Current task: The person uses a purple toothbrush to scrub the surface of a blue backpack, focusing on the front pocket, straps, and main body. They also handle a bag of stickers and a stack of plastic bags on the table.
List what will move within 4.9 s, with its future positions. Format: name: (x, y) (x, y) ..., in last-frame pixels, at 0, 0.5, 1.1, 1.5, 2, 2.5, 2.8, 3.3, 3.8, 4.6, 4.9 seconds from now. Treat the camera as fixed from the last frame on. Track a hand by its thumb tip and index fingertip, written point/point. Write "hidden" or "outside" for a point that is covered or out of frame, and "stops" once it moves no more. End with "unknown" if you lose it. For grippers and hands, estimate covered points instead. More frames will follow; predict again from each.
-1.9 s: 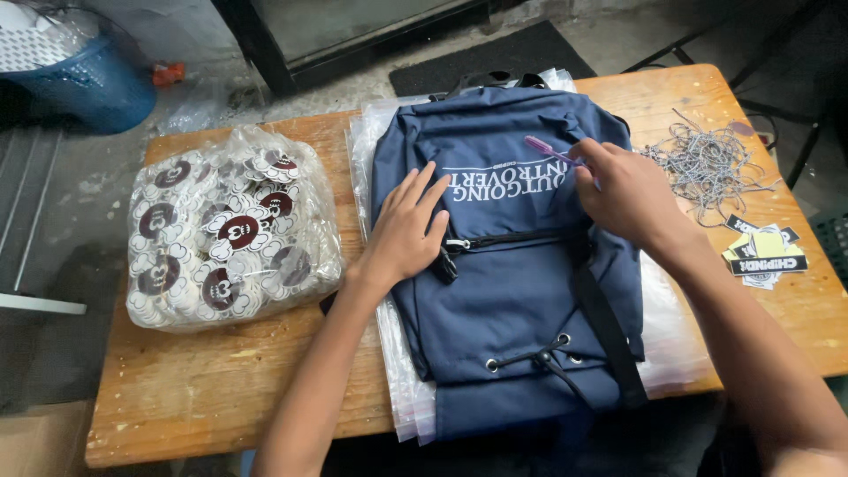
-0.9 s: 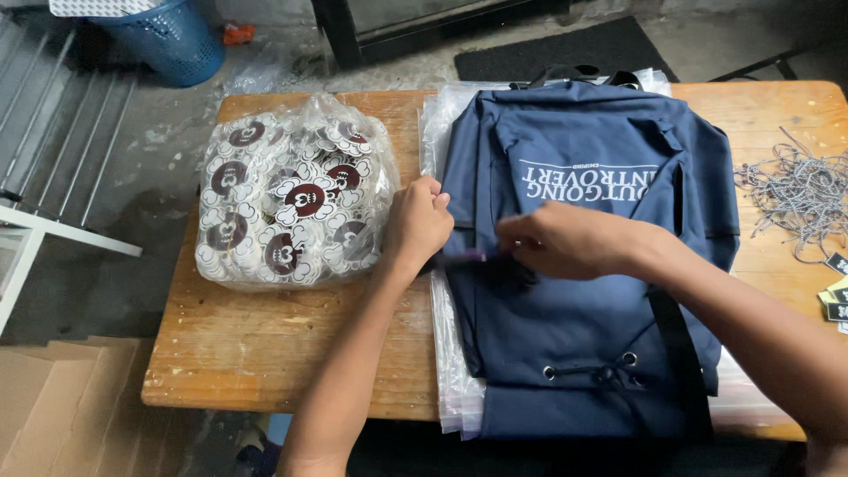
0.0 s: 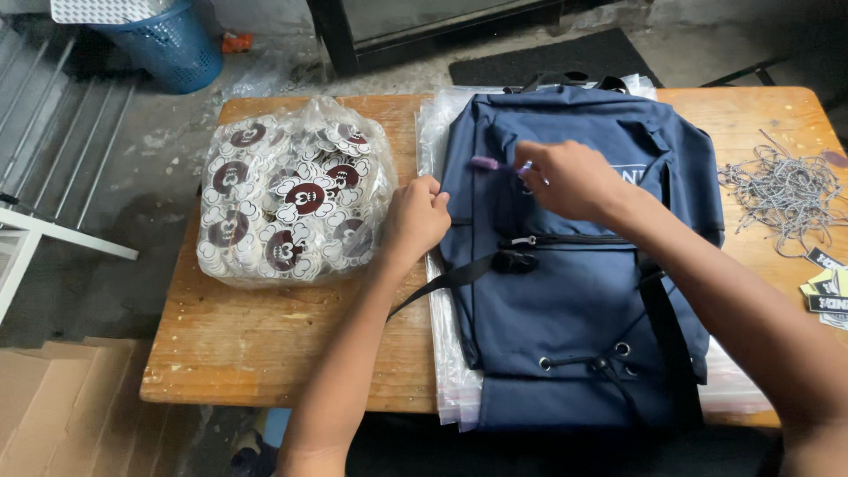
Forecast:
purple toothbrush: (506, 167) (477, 262) (529, 340) (577, 308) (568, 294) (485, 350) (468, 409) (767, 326) (699, 350) (718, 324) (728, 328)
navy blue backpack with white lettering: (576, 242) (579, 247) (582, 251) (591, 256) (587, 258) (584, 253) (580, 255) (605, 260) (601, 251) (606, 254) (609, 255)
left hand: (442, 195)/(440, 199) (445, 202)/(443, 201) (481, 223)/(479, 214) (503, 305)/(523, 283) (513, 279)/(508, 283) (517, 280)/(506, 277) (514, 279)/(504, 279) (654, 323)/(627, 326) (658, 364)/(663, 326) (669, 373)/(678, 329) (659, 361)/(674, 333)
right hand: (526, 176)/(518, 166) (505, 255)/(504, 262) (534, 383)/(563, 348) (577, 333)/(590, 347) (594, 327)/(594, 298) (531, 387)/(506, 357) (521, 430)/(484, 411) (763, 359)/(757, 358) (691, 390)/(709, 381) (696, 371)/(718, 347) (709, 372)/(719, 350)

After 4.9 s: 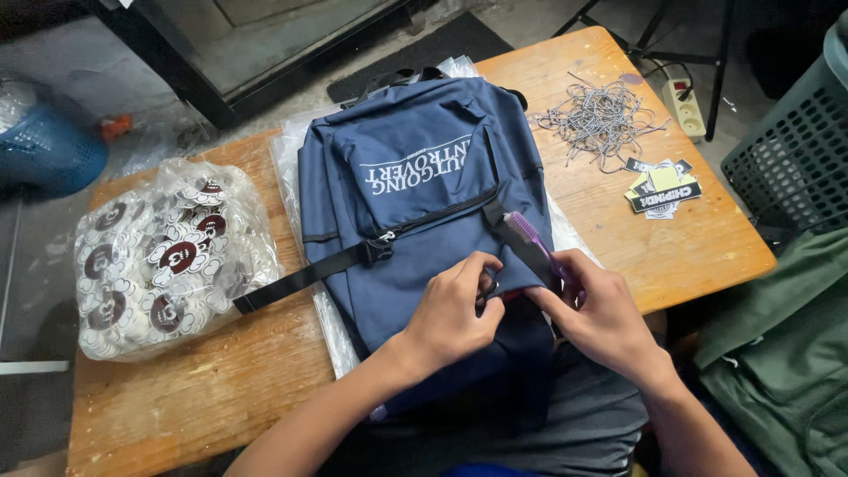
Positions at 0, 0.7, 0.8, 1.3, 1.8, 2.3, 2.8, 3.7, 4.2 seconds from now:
purple toothbrush: (542, 250) (536, 259) (538, 261) (539, 295) (540, 280) (575, 215) (564, 154) (522, 93) (467, 84)
left hand: (492, 297)/(498, 269) (510, 291)/(499, 271) (509, 290)/(496, 270) (519, 287)/(494, 273) (476, 260)/(476, 275) (506, 277)/(501, 265) (541, 331)/(520, 304) (393, 241)/(382, 233) (388, 237)/(378, 229)
right hand: (538, 292)/(543, 271) (526, 295)/(534, 276) (523, 296)/(540, 270) (522, 320)/(533, 275) (556, 291)/(551, 283) (592, 220)/(576, 214) (583, 165)/(578, 167) (535, 104)/(531, 100) (464, 98)/(473, 95)

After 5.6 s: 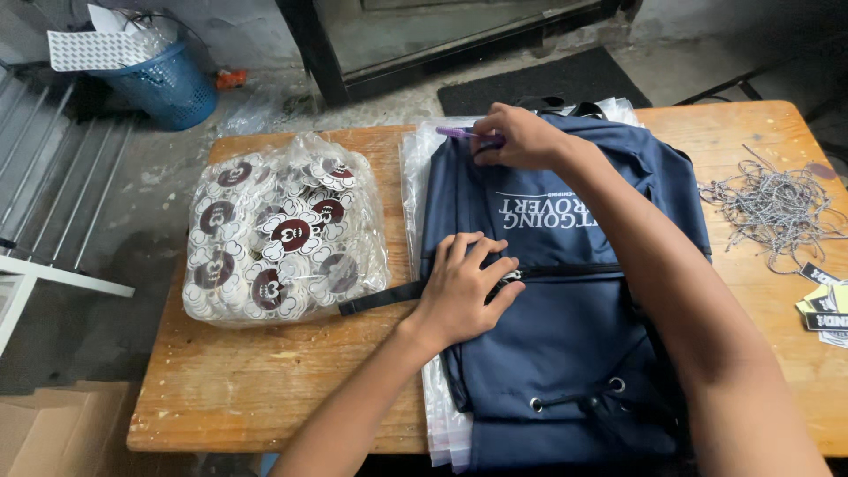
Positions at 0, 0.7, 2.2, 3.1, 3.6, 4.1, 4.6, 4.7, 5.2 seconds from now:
purple toothbrush: (470, 135) (522, 104) (665, 203) (648, 207) (649, 194) (635, 196) (638, 193) (643, 189) (672, 142)
left hand: (521, 283)/(513, 266) (520, 289)/(513, 268) (483, 247)/(476, 256) (489, 226)/(479, 222) (485, 215)/(479, 213) (482, 223)/(494, 204) (486, 222)/(496, 194) (483, 219)/(494, 197) (487, 224)/(501, 196)
right hand: (478, 162)/(476, 150) (517, 118)/(530, 120) (667, 220)/(675, 219) (655, 226)/(665, 215) (650, 210)/(667, 204) (651, 219)/(646, 202) (654, 223)/(643, 195) (654, 226)/(649, 190) (652, 174)/(664, 162)

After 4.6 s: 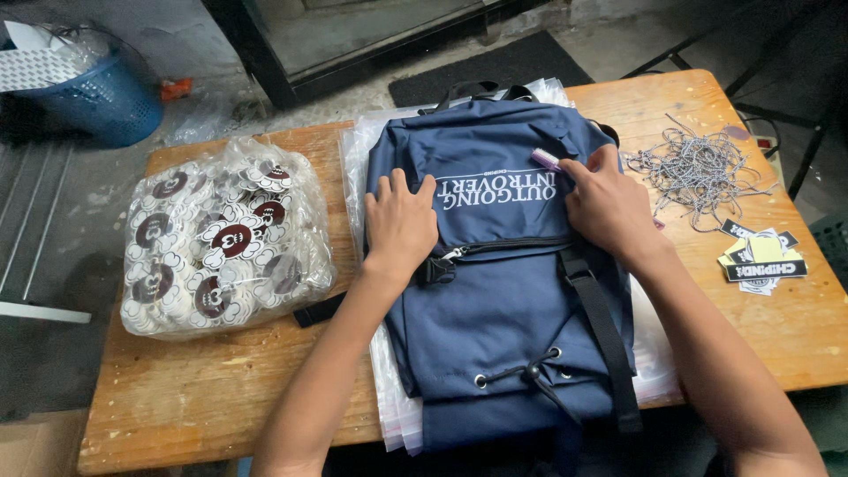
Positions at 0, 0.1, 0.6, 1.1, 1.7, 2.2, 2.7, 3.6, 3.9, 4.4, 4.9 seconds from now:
purple toothbrush: (560, 168) (565, 164) (587, 116) (555, 111) (557, 115) (570, 160) (571, 168) (579, 165) (539, 212) (525, 227) (579, 295)
left hand: (420, 209)/(427, 181) (416, 206)/(427, 184) (419, 211)/(430, 182) (416, 212)/(429, 184) (417, 213)/(430, 185) (416, 238)/(438, 225) (423, 233)/(425, 237) (443, 256)/(425, 236) (449, 281)/(432, 268) (444, 271)/(437, 266) (413, 304)/(403, 269)
right hand: (577, 195)/(566, 169) (578, 198)/(571, 164) (572, 149)/(583, 137) (554, 135)/(567, 128) (552, 129)/(565, 127) (566, 182)/(579, 174) (569, 186)/(579, 179) (565, 188)/(587, 185) (540, 222)/(560, 221) (528, 242)/(542, 238) (578, 317)/(599, 285)

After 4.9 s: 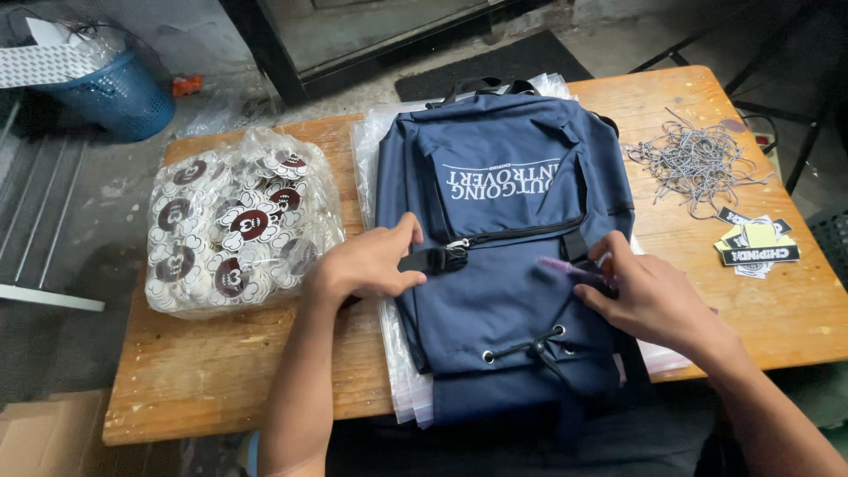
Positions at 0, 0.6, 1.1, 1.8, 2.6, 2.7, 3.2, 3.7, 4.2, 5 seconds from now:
purple toothbrush: (580, 274) (600, 200) (573, 158) (495, 130) (416, 212) (419, 165) (432, 330) (579, 290) (693, 192) (621, 236)
left hand: (423, 281)/(413, 248) (464, 249)/(434, 133) (489, 245)/(484, 200) (487, 247)/(481, 208) (380, 200)/(378, 201) (377, 200)/(381, 204) (372, 196)/(371, 200) (457, 218)/(460, 180) (504, 275)/(512, 229) (500, 277)/(507, 229)
right hand: (580, 295)/(600, 265) (611, 230)/(606, 191) (589, 189)/(583, 166) (519, 137)/(514, 128) (443, 201)/(436, 202) (439, 166)/(438, 161) (458, 326)/(455, 326) (611, 299)/(620, 301) (708, 211)/(706, 203) (616, 263)/(637, 258)

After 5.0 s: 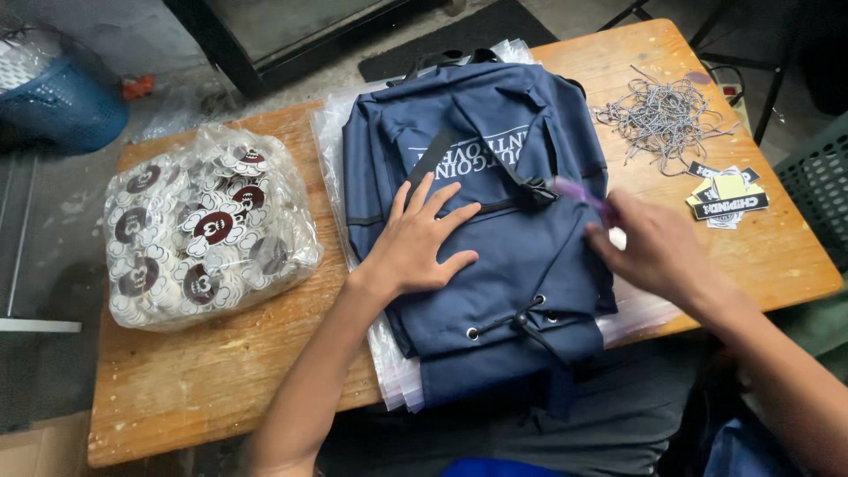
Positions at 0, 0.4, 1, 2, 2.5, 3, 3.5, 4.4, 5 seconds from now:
purple toothbrush: (594, 203) (611, 362) (612, 382) (567, 213) (548, 188) (529, 153) (490, 215) (460, 316) (594, 252)
navy blue backpack with white lettering: (480, 209) (477, 215) (475, 216) (476, 197) (469, 176) (466, 161) stops
left hand: (475, 257)/(478, 207) (447, 417)/(422, 408) (455, 411)/(420, 386) (418, 271)/(405, 284) (406, 236)/(397, 252) (415, 227)/(410, 225) (414, 224)/(411, 234) stops
right hand: (591, 230)/(611, 223) (584, 382)/(599, 378) (593, 394)/(624, 406) (569, 240)/(582, 231) (556, 216)/(560, 203) (554, 180)/(546, 156) (529, 247)/(511, 231) (496, 332)/(497, 334) (632, 274)/(631, 282)

